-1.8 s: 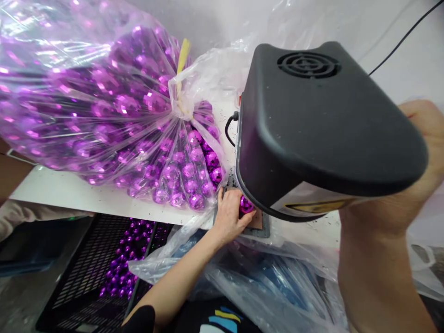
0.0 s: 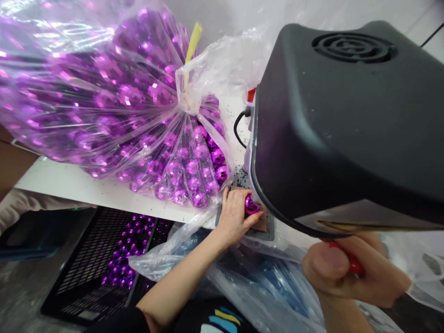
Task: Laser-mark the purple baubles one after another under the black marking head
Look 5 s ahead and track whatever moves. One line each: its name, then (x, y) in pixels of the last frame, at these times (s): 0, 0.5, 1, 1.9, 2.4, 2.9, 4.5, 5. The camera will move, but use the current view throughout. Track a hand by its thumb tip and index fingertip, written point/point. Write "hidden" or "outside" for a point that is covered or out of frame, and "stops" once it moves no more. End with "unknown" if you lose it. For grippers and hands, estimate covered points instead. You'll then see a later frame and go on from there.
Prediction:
red press lever handle: (345, 258) hidden hidden outside outside outside (349, 260) (342, 256)
purple faceted bauble: (222, 173) (222, 173) (222, 173) (221, 174) (232, 206) (244, 202) (250, 204) (250, 205)
left hand: (261, 212)/(256, 196) (260, 212)/(254, 196) (258, 213)/(254, 196) (222, 176)/(221, 167) (233, 203)/(235, 190) (251, 207)/(248, 193) (259, 213)/(256, 197) (259, 213)/(254, 196)

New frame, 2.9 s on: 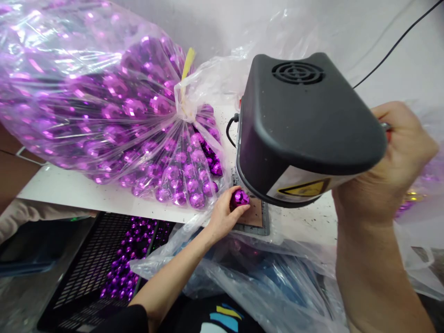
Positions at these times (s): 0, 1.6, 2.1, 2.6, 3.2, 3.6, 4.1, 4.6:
red press lever handle: (387, 132) (329, 240) (325, 239) (366, 203) (399, 155) (396, 150) hidden hidden
purple faceted bauble: (240, 200) (246, 201) (246, 202) (246, 203) (237, 260) hidden hidden hidden
purple faceted bauble: (216, 169) (216, 169) (216, 169) (216, 169) (216, 169) (212, 188) (235, 201) (243, 202)
left hand: (246, 204)/(243, 192) (254, 209)/(251, 195) (254, 210)/(249, 194) (253, 210)/(248, 193) (221, 198)/(230, 193) (215, 194)/(214, 178) (242, 210)/(238, 192) (253, 210)/(249, 192)
right hand: (349, 114)/(337, 133) (299, 227)/(319, 241) (295, 224)/(293, 227) (359, 184)/(333, 176) (375, 129)/(345, 145) (367, 128)/(344, 144) (358, 112)/(344, 136) (358, 111)/(340, 133)

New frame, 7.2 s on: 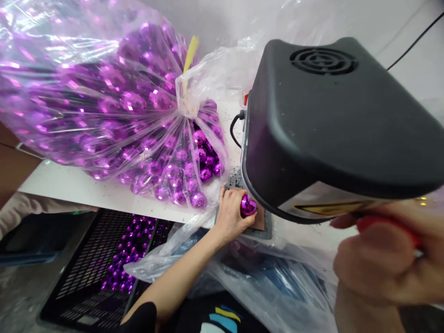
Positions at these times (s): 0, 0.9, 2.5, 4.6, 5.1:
purple faceted bauble: (218, 170) (219, 182) (247, 203) stops
left hand: (254, 214)/(252, 196) (220, 187)/(219, 175) (256, 215)/(252, 194) (254, 213)/(252, 195) (253, 214)/(253, 197)

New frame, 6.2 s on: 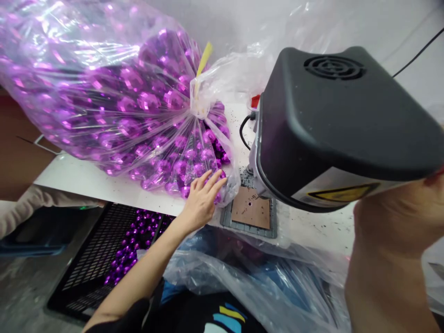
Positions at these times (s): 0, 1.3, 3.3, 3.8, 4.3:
red press lever handle: hidden (431, 139) hidden (338, 245) hidden
purple faceted bauble: (216, 195) (233, 199) (252, 203) stops
left hand: (208, 199)/(224, 185) (226, 194)/(233, 186) (262, 211)/(256, 195) stops
right hand: (419, 136)/(374, 146) (389, 118)/(370, 135) unknown

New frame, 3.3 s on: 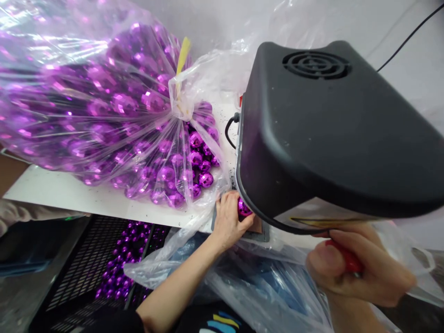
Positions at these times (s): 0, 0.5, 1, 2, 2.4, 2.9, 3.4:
red press lever handle: hidden (329, 254) hidden hidden hidden (421, 136) (423, 138)
purple faceted bauble: (244, 206) (245, 206) (245, 207) (226, 268) hidden hidden hidden
purple faceted bauble: (206, 180) (206, 180) (206, 180) (206, 180) (208, 182) (230, 205) (245, 206)
left hand: (253, 214)/(247, 198) (254, 213)/(248, 198) (253, 214)/(247, 197) (209, 185)/(208, 173) (209, 185)/(207, 171) (235, 205)/(233, 197) (249, 212)/(246, 197)

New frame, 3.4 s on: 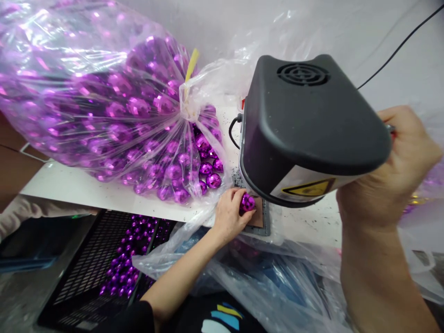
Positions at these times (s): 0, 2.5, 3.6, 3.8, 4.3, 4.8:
red press lever handle: (391, 132) (361, 219) (405, 165) (402, 160) (397, 147) (392, 136)
purple faceted bauble: (214, 180) (214, 180) (207, 182) (221, 203) (230, 207) (240, 201)
left hand: (251, 208)/(248, 194) (251, 209)/(248, 193) (210, 184)/(209, 168) (213, 191)/(226, 190) (233, 205)/(232, 196) (245, 207)/(241, 192)
right hand: (355, 120)/(343, 136) (331, 204)/(321, 198) (372, 145)/(345, 155) (365, 124)/(344, 142) (353, 120)/(340, 136) (359, 117)/(341, 136)

